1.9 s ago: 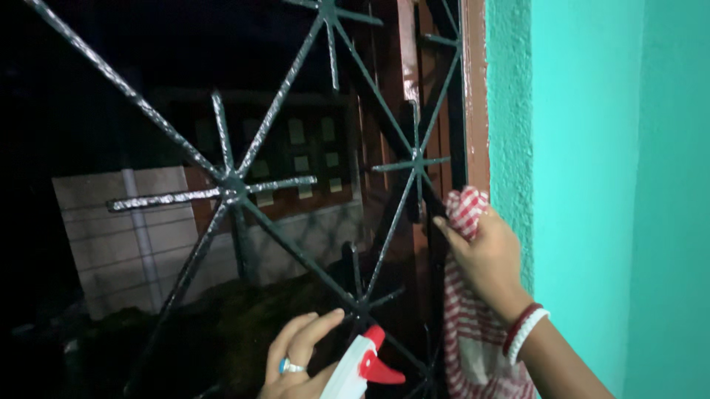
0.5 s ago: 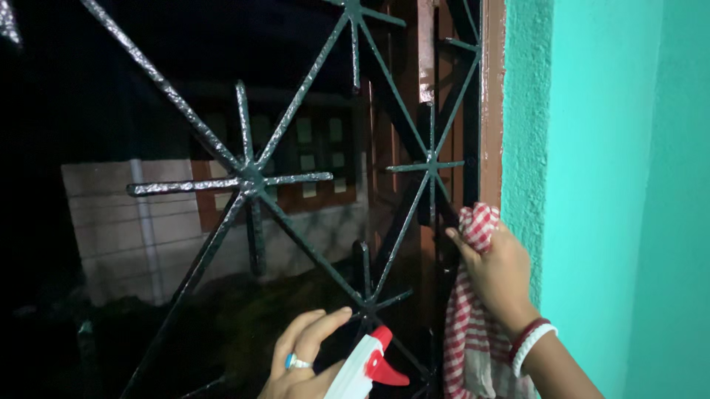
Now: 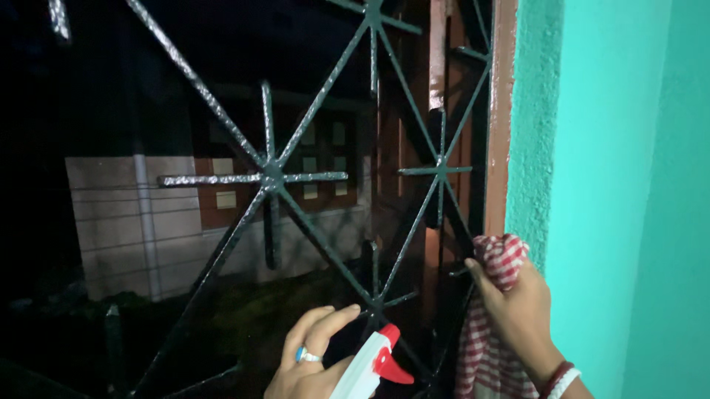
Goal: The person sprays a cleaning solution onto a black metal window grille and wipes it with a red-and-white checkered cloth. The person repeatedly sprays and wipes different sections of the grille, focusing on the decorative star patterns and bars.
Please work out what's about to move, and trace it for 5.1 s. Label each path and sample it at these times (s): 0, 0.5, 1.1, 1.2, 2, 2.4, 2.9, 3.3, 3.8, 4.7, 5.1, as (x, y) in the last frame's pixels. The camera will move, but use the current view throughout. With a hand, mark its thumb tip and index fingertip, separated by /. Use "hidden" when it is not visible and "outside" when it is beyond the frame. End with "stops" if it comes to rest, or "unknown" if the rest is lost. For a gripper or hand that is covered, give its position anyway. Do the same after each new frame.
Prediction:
white spray bottle with red trigger: (368, 369) (362, 381) (356, 386) (356, 384) outside stops
red-and-white checkered cloth: (490, 321) (481, 340) (474, 346) (474, 351) (444, 372) (428, 372) (439, 347) (426, 359) (434, 357) (433, 354) (450, 336)
left hand: (372, 386)/(375, 363) (365, 396)/(371, 367) outside/(367, 373) outside/(365, 378) outside/(358, 395) outside/(361, 394) outside/(364, 388) outside/(363, 391) outside/(367, 386) outside/(367, 390) outside/(360, 397)
right hand: (472, 265)/(484, 252) (472, 288)/(475, 271) (465, 290)/(470, 277) (464, 289)/(466, 270) (434, 327)/(423, 296) (416, 328)/(408, 304) (430, 281)/(424, 257) (404, 305)/(396, 271) (408, 280)/(404, 249) (415, 264)/(409, 266) (432, 268)/(424, 249)

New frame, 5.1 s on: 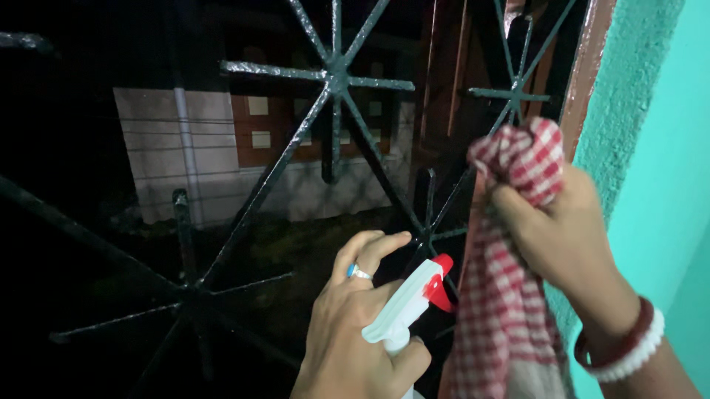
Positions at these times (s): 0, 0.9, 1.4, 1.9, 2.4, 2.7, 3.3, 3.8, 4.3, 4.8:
white spray bottle with red trigger: (404, 313) (408, 312) (405, 315) (407, 319) (406, 319) (405, 319) (399, 327) (402, 329) (400, 327) (402, 321)
red-and-white checkered cloth: (506, 266) (490, 274) (477, 260) (474, 279) (467, 277) (462, 267) (452, 277) (451, 289) (460, 281) (467, 295)
left hand: (403, 341)/(409, 313) (402, 344)/(417, 306) (405, 345)/(420, 302) (404, 343)/(412, 309) (402, 352)/(409, 318) (400, 347)/(412, 312) (397, 344)/(404, 322) (401, 345)/(408, 317) (398, 342)/(405, 314) (399, 345)/(398, 327)
right hand: (494, 194)/(485, 174) (470, 198)/(478, 167) (442, 203)/(435, 182) (437, 227)/(437, 196) (433, 223)/(439, 194) (434, 217)/(428, 184) (407, 219)/(387, 187) (419, 224)/(404, 193) (390, 200)/(413, 185) (437, 234)/(434, 209)

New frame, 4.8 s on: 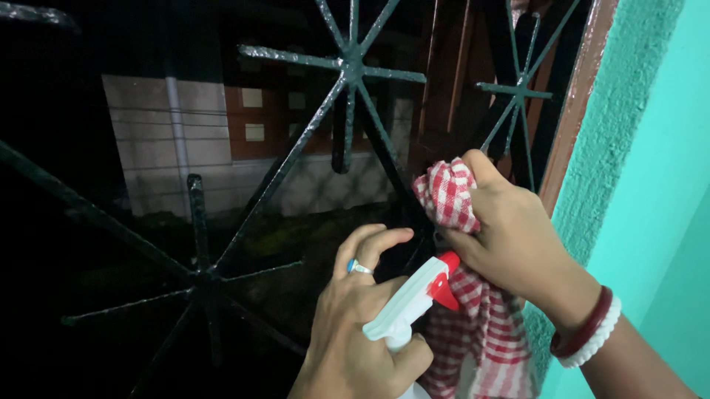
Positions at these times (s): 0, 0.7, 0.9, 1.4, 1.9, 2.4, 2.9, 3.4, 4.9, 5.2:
red-and-white checkered cloth: (473, 288) (483, 275) (470, 296) (480, 272) (476, 280) (477, 285) (470, 285) (479, 289) (476, 282) (474, 285)
left hand: (406, 337)/(405, 320) (406, 340)/(408, 323) (408, 339)/(414, 318) (415, 330)/(425, 301) (411, 343)/(422, 302) (407, 342)/(411, 312) (406, 342)/(421, 304) stops
right hand: (443, 227)/(441, 203) (471, 182)/(480, 162) (452, 220)/(458, 203) (465, 220)/(469, 179) (462, 246)/(464, 226) (476, 233)/(475, 219) (462, 233)/(467, 215) (488, 235)/(474, 233) (454, 246)/(460, 229) (455, 249)/(459, 224)

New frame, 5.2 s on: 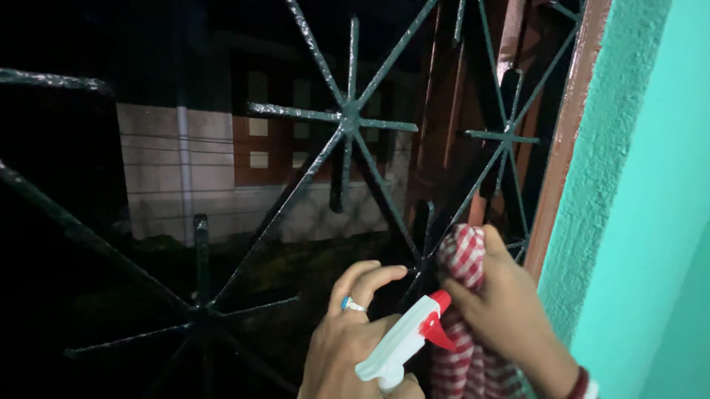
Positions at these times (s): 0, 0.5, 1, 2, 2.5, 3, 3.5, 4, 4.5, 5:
white spray bottle with red trigger: (403, 345) (400, 346) (397, 349) (399, 345) (398, 349) (394, 348) (393, 344) (393, 340) (407, 341) (478, 336)
red-and-white checkered cloth: (466, 317) (511, 315) (518, 319) (524, 314) (512, 319) (528, 316) (516, 321) (513, 326) (509, 334) (511, 313)
left hand: (397, 370)/(410, 337) (390, 377)/(407, 340) (394, 379)/(406, 337) (392, 378)/(408, 340) (391, 379)/(404, 345) (391, 379)/(404, 338) (389, 375)/(405, 338) (388, 371)/(407, 331) (405, 370)/(422, 329) (473, 364)/(455, 328)
right hand: (448, 282)/(452, 258) (519, 264)/(524, 238) (512, 266)/(534, 235) (507, 255)/(517, 246) (501, 266)/(504, 244) (543, 252)/(545, 241) (520, 274)/(549, 255) (510, 285)/(517, 238) (511, 275)/(515, 256) (507, 279)/(505, 255)

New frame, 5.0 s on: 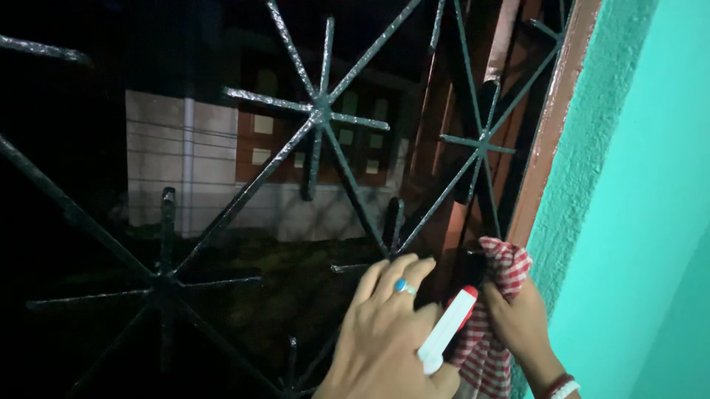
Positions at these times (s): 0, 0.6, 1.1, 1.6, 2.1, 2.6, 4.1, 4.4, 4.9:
white spray bottle with red trigger: (446, 332) (445, 319) (449, 311) (449, 311) (454, 318) (455, 315) (454, 321) (448, 333) (439, 340)
red-and-white checkered cloth: (490, 319) (496, 322) (511, 312) (499, 308) (519, 298) (500, 313) (499, 314) (496, 335) (489, 340)
left hand: (438, 359)/(425, 324) (444, 341)/(427, 307) (439, 344)/(432, 313) (438, 341)/(431, 313) (443, 347)/(429, 318) (446, 346)/(431, 316) (453, 348)/(432, 317) (456, 346)/(440, 306) (453, 339)/(436, 305)
right hand: (489, 286)/(489, 262) (492, 282)/(498, 255) (523, 271)/(525, 261) (494, 239)/(509, 243) (527, 240)/(520, 217) (504, 271)/(511, 251) (502, 269)/(510, 253) (502, 280)/(511, 263) (492, 277)/(490, 245)

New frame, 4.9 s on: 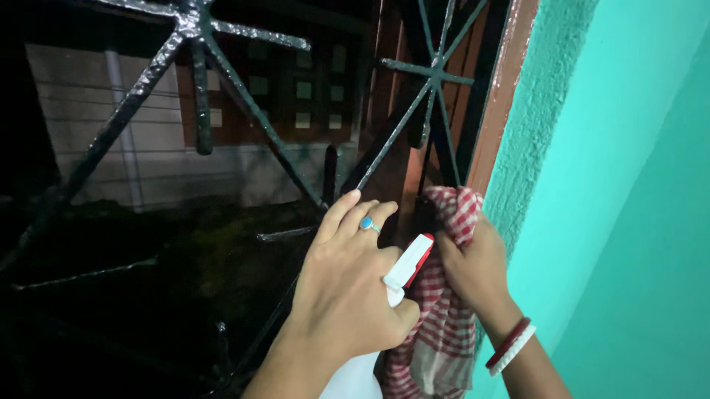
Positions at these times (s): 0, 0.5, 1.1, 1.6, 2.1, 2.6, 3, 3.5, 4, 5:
white spray bottle with red trigger: (386, 306) (380, 313) (381, 315) (382, 318) (384, 318) (384, 317) (385, 318) (383, 317) (386, 316) (405, 294)
red-and-white checkered cloth: (442, 297) (445, 285) (448, 278) (446, 285) (442, 263) (458, 265) (452, 278) (455, 268) (459, 274) (453, 264)
right hand: (443, 234)/(441, 202) (458, 186)/(464, 164) (439, 176)/(466, 185) (439, 189)/(465, 202) (432, 158)/(459, 171) (474, 178)/(474, 171) (464, 194)/(467, 166) (463, 166)/(482, 154) (476, 176)/(511, 158) (437, 171)/(463, 154)

